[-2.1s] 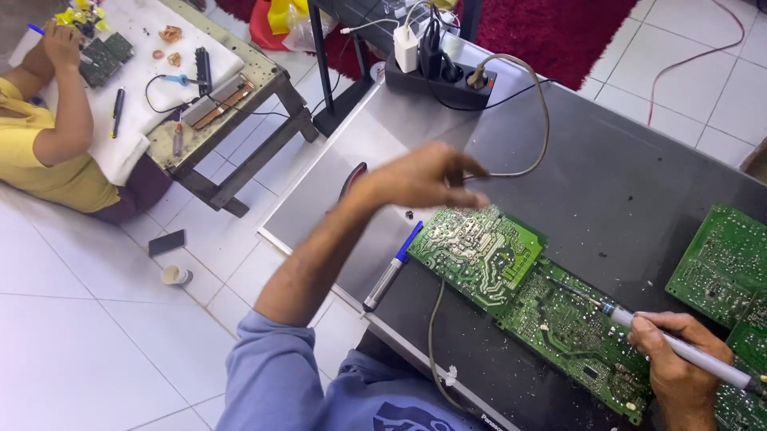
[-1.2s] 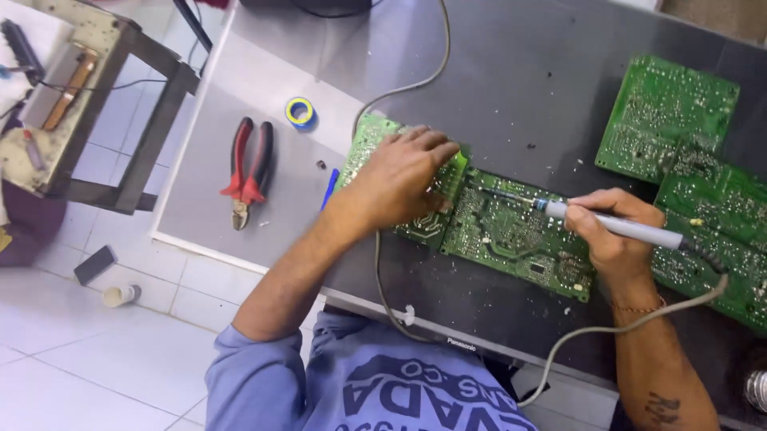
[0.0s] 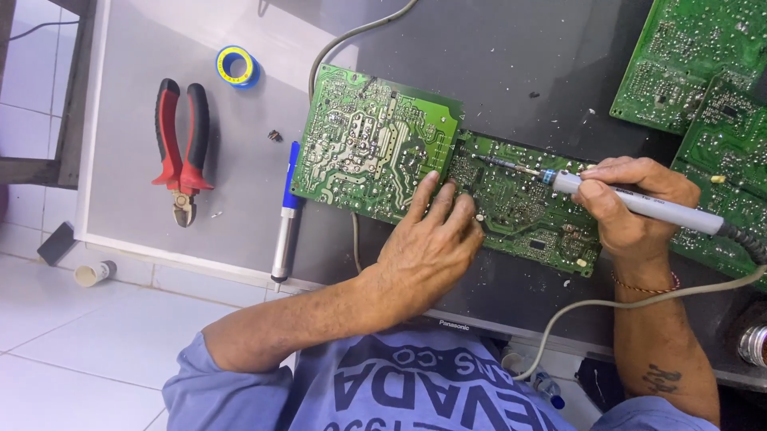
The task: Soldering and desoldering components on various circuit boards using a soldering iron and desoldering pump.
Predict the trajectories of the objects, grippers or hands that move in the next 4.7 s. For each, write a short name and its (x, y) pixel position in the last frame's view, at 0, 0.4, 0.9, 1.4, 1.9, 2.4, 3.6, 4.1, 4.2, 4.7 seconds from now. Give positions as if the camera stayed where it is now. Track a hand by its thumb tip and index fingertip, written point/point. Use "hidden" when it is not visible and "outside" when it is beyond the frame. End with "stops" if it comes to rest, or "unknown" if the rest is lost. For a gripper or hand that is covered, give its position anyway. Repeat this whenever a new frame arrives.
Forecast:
left hand: (452, 244)/(467, 222) (458, 236)/(476, 218) (462, 236)/(474, 218) (463, 232)/(473, 218) (466, 236)/(474, 217) (463, 233)/(473, 219) (470, 228)/(470, 221) (466, 232)/(473, 219) stops
right hand: (587, 179)/(591, 175) (587, 178)/(592, 172) (588, 176)/(591, 170) (588, 176)/(593, 170) (589, 175)/(594, 169) (590, 174)/(593, 168) (591, 173)/(594, 169) (605, 169)/(606, 167) (604, 167)/(604, 165) (589, 167)/(593, 163)

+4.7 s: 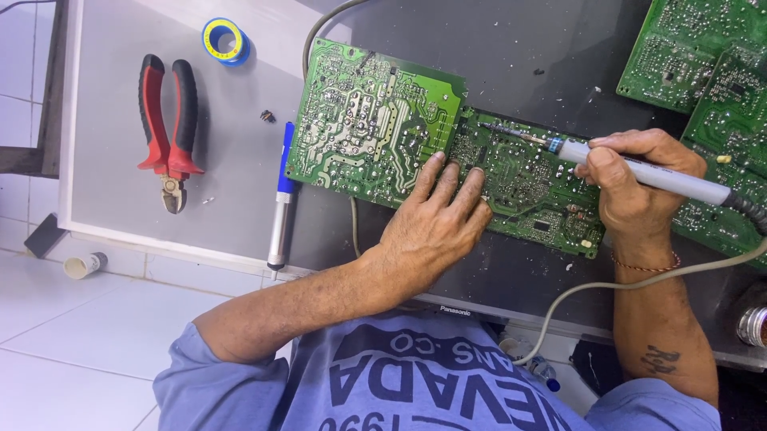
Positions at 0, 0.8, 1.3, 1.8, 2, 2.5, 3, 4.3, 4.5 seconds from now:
grey soldering iron: (609, 162) (611, 163) (612, 162) (612, 161) (618, 160) (645, 167) (645, 172) (633, 175) (634, 174)
left hand: (465, 216)/(476, 202) (466, 218)/(475, 203) (469, 216)/(476, 200) (465, 220)/(478, 199) (467, 219)/(478, 200) (458, 225)/(486, 199) (468, 213)/(489, 184) stops
right hand: (597, 147)/(600, 143) (601, 147)/(602, 145) (601, 145)/(604, 145) (602, 145)/(604, 143) (608, 146)/(608, 142) (638, 149)/(638, 149) (635, 156)/(632, 150) (624, 159)/(624, 159) (625, 159)/(625, 159)

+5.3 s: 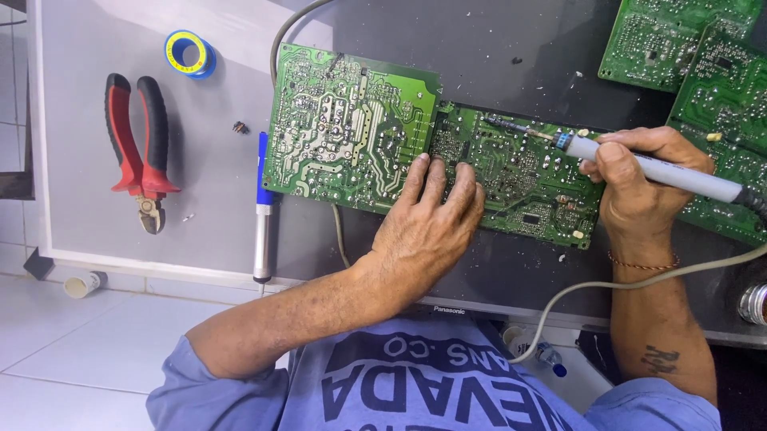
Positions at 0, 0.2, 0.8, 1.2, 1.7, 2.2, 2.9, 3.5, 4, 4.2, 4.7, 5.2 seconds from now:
grey soldering iron: (616, 157) (616, 157) (616, 157) (617, 157) (616, 160) (616, 158) (630, 162) stops
right hand: (608, 143)/(606, 141) (606, 142)/(605, 140) (608, 143)/(605, 141) (609, 141)/(607, 138) (607, 144)/(605, 140) (607, 141)/(607, 138) (622, 141)/(619, 145) (620, 142)/(618, 144) (620, 142)/(617, 143) (619, 142)/(618, 146) (631, 143)/(627, 147) (626, 145)/(623, 148)

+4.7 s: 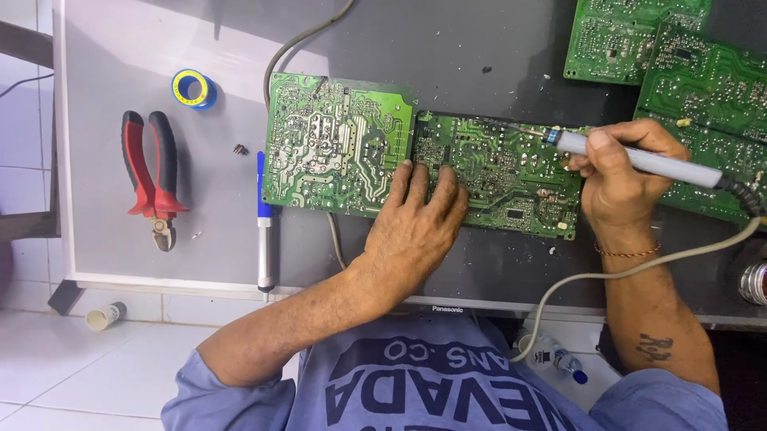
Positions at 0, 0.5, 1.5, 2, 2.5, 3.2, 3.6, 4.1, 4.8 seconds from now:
right hand: (596, 133)/(595, 137) (591, 135)/(591, 139) (594, 134)/(590, 139) (594, 133)/(591, 138) (594, 132)/(592, 139) (602, 144)/(602, 145) (587, 148)/(590, 147) stops

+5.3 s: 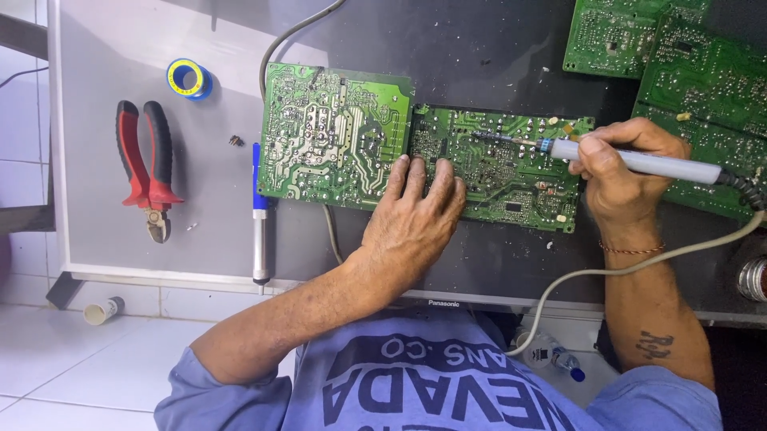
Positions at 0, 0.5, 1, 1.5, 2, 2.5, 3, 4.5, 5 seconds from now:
grey soldering iron: (600, 154) (602, 158) (600, 158) (602, 159) (604, 159) (616, 158) (609, 160) (630, 158) (627, 184)
right hand: (588, 139)/(588, 140) (589, 141)/(589, 141) (586, 143)/(587, 145) (588, 142)/(589, 142) (591, 143)/(592, 143) (604, 138)/(605, 138) (593, 140)/(594, 140) (620, 137)/(621, 137) (616, 168)/(621, 168)

